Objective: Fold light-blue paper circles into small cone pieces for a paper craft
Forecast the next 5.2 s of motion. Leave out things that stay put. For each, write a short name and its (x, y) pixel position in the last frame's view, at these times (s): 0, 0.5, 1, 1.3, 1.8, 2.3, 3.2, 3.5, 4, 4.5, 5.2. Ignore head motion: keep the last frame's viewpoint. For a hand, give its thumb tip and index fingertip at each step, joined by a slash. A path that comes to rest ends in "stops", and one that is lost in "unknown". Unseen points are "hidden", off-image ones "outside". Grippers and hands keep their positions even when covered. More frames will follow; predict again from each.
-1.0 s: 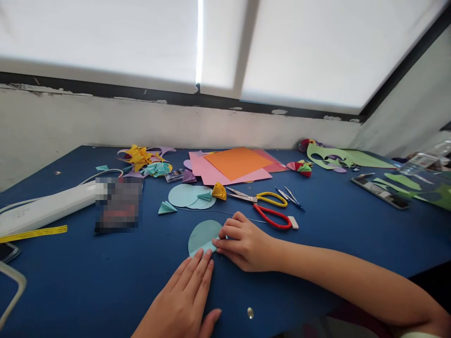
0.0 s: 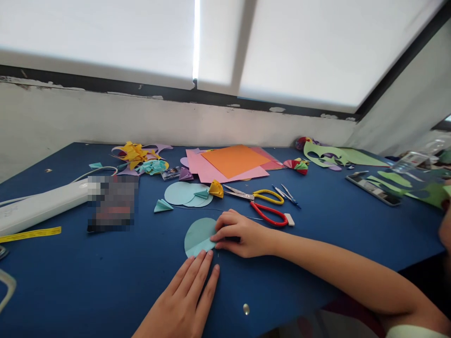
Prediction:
left hand: (204, 304)/(223, 270) (212, 331)/(221, 267) (212, 324)/(220, 267) (219, 329)/(220, 266) (203, 274)/(197, 273) (199, 248)/(196, 257) (212, 288)/(211, 249) (214, 288)/(211, 249) (214, 288)/(212, 251) (213, 288)/(214, 249) (215, 289)/(221, 249)
right hand: (218, 247)/(214, 243) (222, 248)/(217, 242) (227, 264)/(218, 257) (221, 254)/(217, 253) (222, 249)/(228, 248) (219, 251)/(211, 240) (222, 259)/(214, 241) (221, 268)/(213, 252) (220, 265)/(211, 250) (221, 263)/(215, 249) (224, 256)/(231, 260)

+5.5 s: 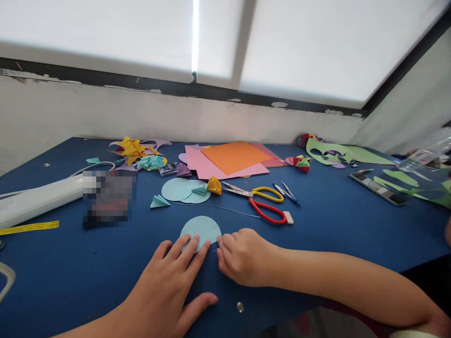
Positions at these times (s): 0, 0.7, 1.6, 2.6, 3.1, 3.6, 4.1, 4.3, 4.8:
left hand: (211, 293)/(213, 246) (211, 287)/(212, 248) (180, 253)/(189, 244) (185, 253)/(198, 245) (193, 246)/(198, 249) (192, 228)/(184, 242) (200, 277)/(211, 243) (200, 276)/(208, 240) (196, 269)/(209, 240)
right hand: (219, 254)/(225, 257) (219, 255)/(222, 253) (213, 248)/(211, 236) (227, 233)/(219, 236) (224, 241)/(220, 244) (217, 243)/(206, 237) stops

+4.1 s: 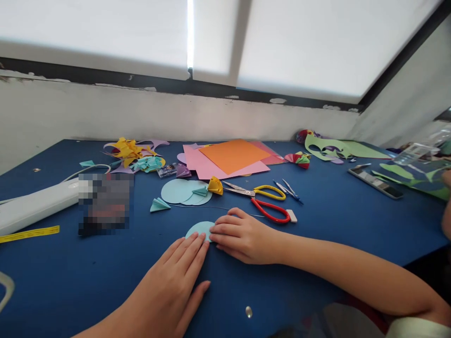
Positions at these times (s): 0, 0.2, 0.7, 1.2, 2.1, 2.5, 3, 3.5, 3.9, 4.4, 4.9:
light-blue paper circle: (202, 230) (200, 230) (201, 231) (201, 231) (203, 236) (203, 239) (204, 247) (206, 249) (205, 249) (204, 237) (198, 235)
left hand: (205, 283)/(215, 247) (205, 282)/(212, 244) (201, 276)/(213, 244) (203, 278)/(215, 246) (187, 248)/(187, 246) (192, 256)/(200, 240) (191, 276)/(209, 262) (184, 262)/(204, 255) (190, 267)/(202, 260) (190, 235)/(189, 247) (201, 286)/(220, 256)
right hand: (221, 248)/(211, 241) (221, 246)/(210, 239) (221, 248)/(209, 239) (220, 250)/(208, 240) (221, 248)/(229, 244) (217, 243)/(207, 221) (226, 251)/(221, 248) (234, 247)/(224, 239) (232, 252)/(230, 250) (218, 245)/(210, 222) (217, 245)/(207, 233)

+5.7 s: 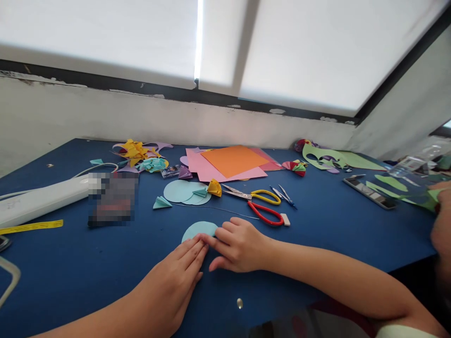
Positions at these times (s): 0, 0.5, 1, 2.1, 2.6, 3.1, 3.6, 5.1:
left hand: (195, 275)/(213, 253) (186, 265)/(190, 256) (191, 247)/(199, 236) (187, 224)/(185, 234) (193, 258)/(210, 232) (201, 267)/(209, 232) (200, 260)/(208, 226) (190, 231)/(192, 222)
right hand: (210, 268)/(203, 233) (217, 275)/(219, 232) (212, 244)/(204, 220) (217, 239)/(208, 223) (212, 247)/(204, 234) (212, 244)/(205, 226) (211, 245)/(206, 225) (214, 229)/(209, 217)

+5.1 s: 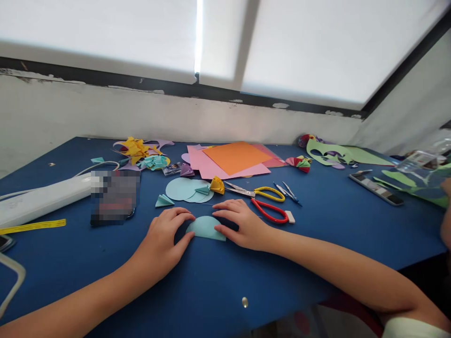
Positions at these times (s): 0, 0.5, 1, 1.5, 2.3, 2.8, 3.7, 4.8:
light-blue paper circle: (206, 228) (211, 240) (204, 242) (193, 238) (198, 259) (198, 265) (197, 258) (197, 276)
left hand: (193, 229)/(195, 220) (197, 232)/(201, 236) (211, 241)/(214, 229) (199, 233)/(204, 228) (209, 245)/(210, 239) (201, 238)/(202, 235) (199, 242)/(201, 239) (208, 255)/(204, 256)
right hand: (218, 228)/(212, 215) (218, 235)/(208, 232) (214, 253)/(209, 216) (227, 251)/(211, 228) (225, 247)/(220, 245) (229, 261)/(224, 281) (231, 267)/(228, 265) (230, 264)/(226, 262)

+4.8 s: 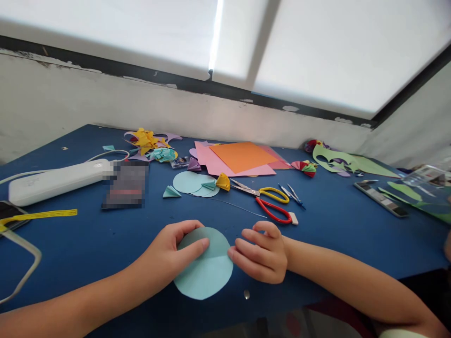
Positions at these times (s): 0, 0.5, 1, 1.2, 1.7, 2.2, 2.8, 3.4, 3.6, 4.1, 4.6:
light-blue paper circle: (204, 263) (206, 279) (206, 294) (206, 284) (210, 280) (212, 273) (205, 278) (202, 275) (204, 280) (213, 251) (211, 256)
left hand: (216, 243)/(211, 245) (217, 249)/(217, 263) (218, 266)/(218, 266) (217, 263)/(218, 259) (216, 271)/(214, 265) (212, 263)/(224, 255) (215, 268)/(223, 270) (219, 248)/(225, 257) (221, 259)/(226, 261) (221, 246)/(225, 249) (218, 245)/(223, 237)
right hand: (236, 255)/(231, 253) (237, 266)/(233, 263) (238, 267)/(227, 260) (236, 262)/(226, 256) (232, 259)/(224, 259) (224, 263)/(223, 266) (217, 265)/(216, 239) (215, 256)/(218, 251) (216, 255)/(215, 242) (221, 263)/(219, 252) (222, 262)/(218, 248)

